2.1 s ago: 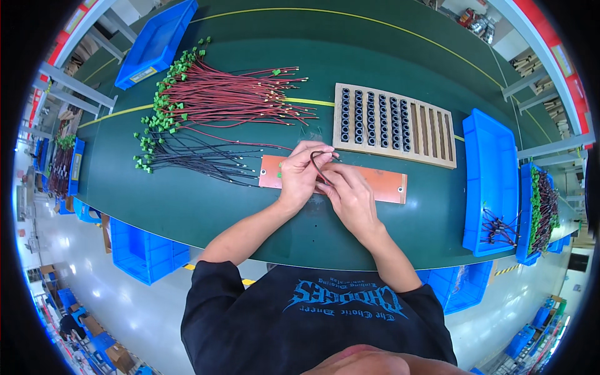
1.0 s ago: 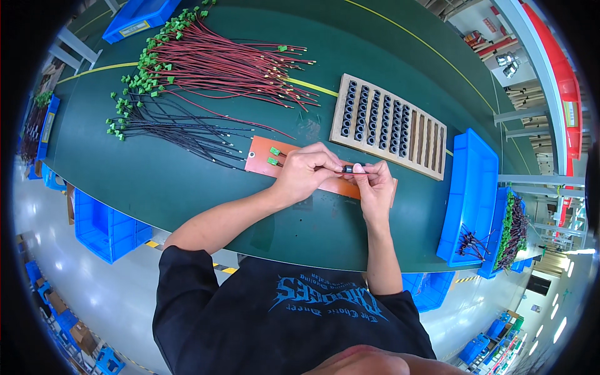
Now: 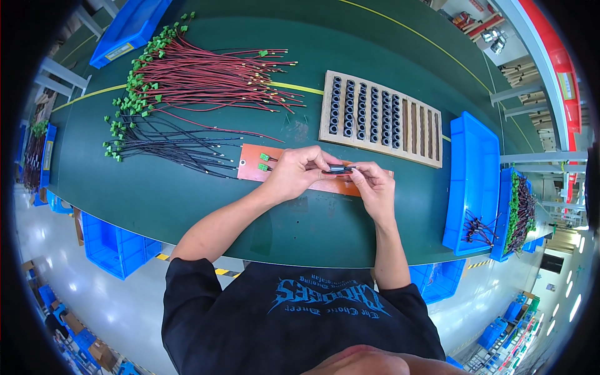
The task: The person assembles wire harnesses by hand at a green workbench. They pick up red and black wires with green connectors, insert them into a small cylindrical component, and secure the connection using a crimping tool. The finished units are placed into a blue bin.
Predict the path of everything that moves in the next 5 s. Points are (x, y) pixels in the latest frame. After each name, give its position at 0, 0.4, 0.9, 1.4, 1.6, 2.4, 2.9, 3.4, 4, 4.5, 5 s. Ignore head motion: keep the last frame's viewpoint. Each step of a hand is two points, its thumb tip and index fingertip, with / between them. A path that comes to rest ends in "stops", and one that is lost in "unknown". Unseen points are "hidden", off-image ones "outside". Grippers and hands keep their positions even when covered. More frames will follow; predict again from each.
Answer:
red and black wire harness with black cylindrical core: (337, 169) (336, 170) (334, 170) (352, 168) (351, 169) (346, 169) (344, 177) (323, 174) (324, 176) (329, 177) (330, 177)
left hand: (327, 171)/(323, 171) (327, 175)/(323, 172) (326, 178)/(323, 169) (351, 170)/(354, 167) (348, 169)/(348, 169) (343, 171)/(343, 169) (339, 177)/(343, 159) (324, 182)/(324, 174) (322, 182)/(328, 171) (327, 184)/(331, 174) (328, 183)/(331, 174)
right hand: (352, 172)/(349, 164) (387, 161)/(386, 154) (367, 164)/(362, 161) (371, 163)/(362, 168) (370, 162)/(357, 171) (366, 163)/(355, 161) (362, 179)/(363, 177) (361, 176)/(365, 178) (363, 180)/(370, 183) (366, 180)/(374, 185) (369, 181)/(377, 186)

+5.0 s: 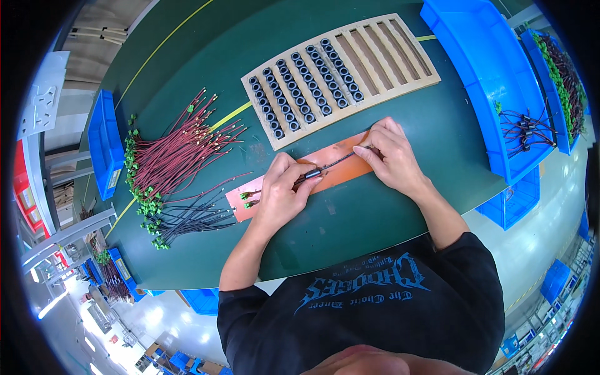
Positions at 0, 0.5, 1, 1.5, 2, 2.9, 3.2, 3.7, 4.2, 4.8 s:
red and black wire harness with black cylindrical core: (313, 173) (317, 170) (319, 171) (319, 169) (317, 172) (316, 169) (312, 170) (310, 170) (290, 183) (303, 215)
left hand: (317, 178)/(314, 168) (316, 177)/(310, 170) (320, 175)/(314, 168) (319, 174)/(316, 163) (349, 157)/(346, 161) (323, 160)/(324, 154) (315, 180)/(313, 160) (316, 186)/(319, 164) (283, 180)/(305, 164) (306, 214)/(321, 187)
right hand: (359, 151)/(371, 150) (359, 146)/(372, 147) (359, 148)/(372, 148) (359, 146)/(370, 145) (358, 146)/(367, 146) (360, 136)/(368, 136) (356, 138)/(363, 136) (345, 123)/(347, 125) (330, 105)/(338, 118) (267, 148)/(278, 159)

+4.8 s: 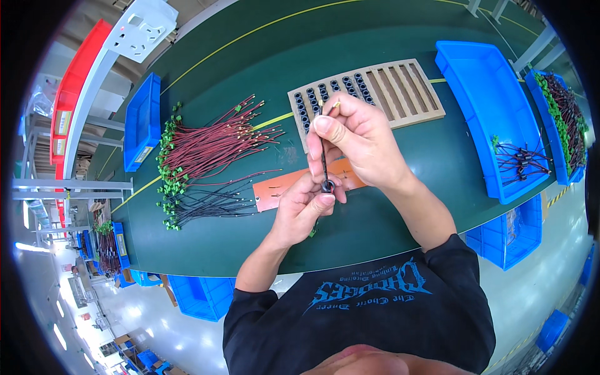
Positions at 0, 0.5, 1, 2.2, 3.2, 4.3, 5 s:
red and black wire harness with black cylindrical core: (327, 186) (320, 159) (336, 170) (331, 150) (501, 114) (519, 152) hidden
left hand: (327, 193)/(341, 178) (318, 164)/(326, 155) (337, 188)/(347, 170) (339, 183)/(349, 173) (353, 220)/(350, 192) (362, 222)/(363, 214) (266, 172)/(270, 164)
right hand: (317, 119)/(321, 132) (331, 91)/(336, 103) (324, 91)/(328, 104) (312, 114)/(321, 133) (512, 98)/(501, 91) (465, 102)/(465, 98) (373, 89)/(375, 87)

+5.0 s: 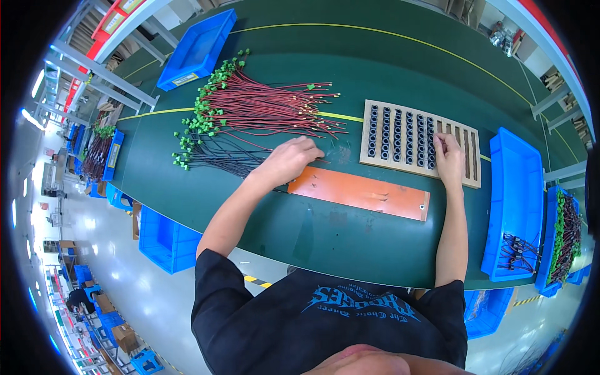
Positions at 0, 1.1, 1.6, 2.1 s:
red and black wire pair with green connectors: (246, 142) (222, 131) (172, 107) (319, 160)
black cylindrical core: (432, 166) (430, 164) (451, 157) (414, 178)
left hand: (312, 159)/(319, 154) (231, 136)/(231, 130) (155, 83)/(157, 77) (348, 164)/(348, 162)
right hand: (436, 138)/(438, 137) (429, 161)/(443, 160) (455, 157)/(454, 156) (424, 180)/(419, 169)

